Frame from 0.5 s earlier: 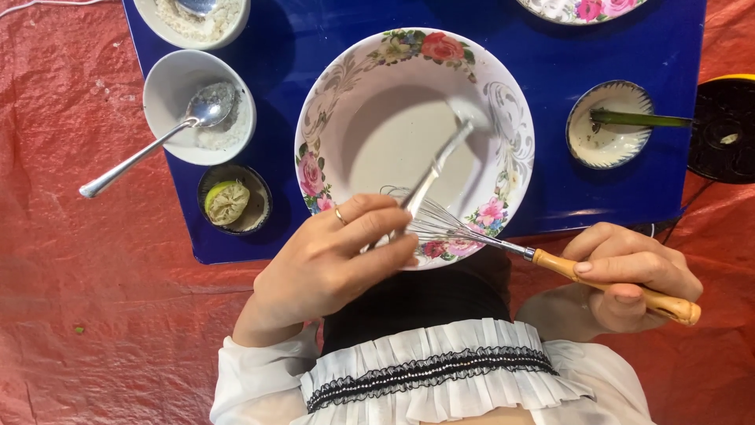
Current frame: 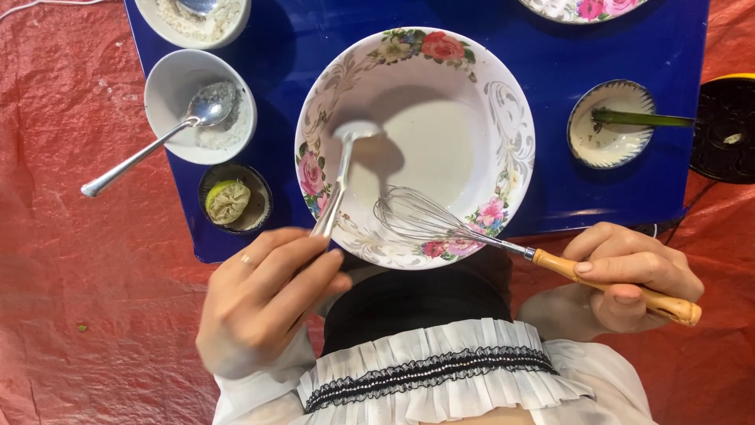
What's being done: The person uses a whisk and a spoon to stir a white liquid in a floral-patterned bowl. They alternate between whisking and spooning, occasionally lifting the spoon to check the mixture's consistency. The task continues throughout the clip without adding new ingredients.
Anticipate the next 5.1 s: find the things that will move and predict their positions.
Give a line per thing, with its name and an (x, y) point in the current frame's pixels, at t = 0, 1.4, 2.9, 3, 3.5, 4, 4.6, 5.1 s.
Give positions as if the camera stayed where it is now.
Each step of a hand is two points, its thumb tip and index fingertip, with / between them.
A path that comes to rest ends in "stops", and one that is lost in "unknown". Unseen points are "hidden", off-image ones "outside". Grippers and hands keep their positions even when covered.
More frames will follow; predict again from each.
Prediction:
metal ladle spoon: (340, 189) (346, 182) (353, 222) (346, 218) (347, 166) (381, 212) (316, 233) (339, 189)
wire whisk with wooden handle: (519, 250) (556, 243) (550, 183) (555, 182) (591, 191) (600, 194) (594, 194) (586, 193)
left hand: (346, 276)/(333, 256) (331, 258)/(324, 234) (247, 354)/(274, 300) (254, 370)/(273, 311) (351, 239)/(341, 221) (314, 222)/(334, 222) (174, 402)/(207, 334) (317, 299)/(310, 268)
right hand: (627, 297)/(592, 274) (717, 299)/(662, 276) (681, 237)/(642, 226) (694, 243)/(650, 229) outside/(700, 242) outside/(704, 249) outside/(699, 244) (749, 252)/(691, 244)

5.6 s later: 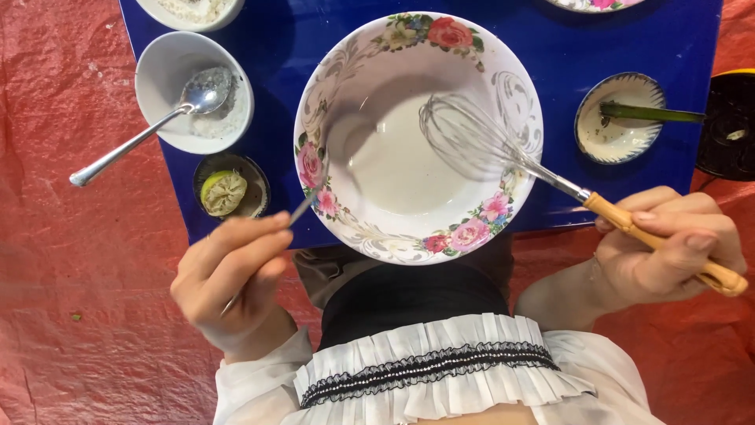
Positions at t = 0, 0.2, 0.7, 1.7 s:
metal ladle spoon: (314, 195) (346, 222) (340, 224) (378, 159)
wire whisk with wooden handle: (560, 183) (560, 202) (603, 191) (622, 200)
left hand: (284, 263)/(288, 236) (268, 256)/(293, 248) (203, 380)/(241, 318) (352, 224)/(360, 199)
right hand: (710, 233)/(656, 229) (725, 236)/(660, 233) outside/(710, 237) outside/(720, 245)

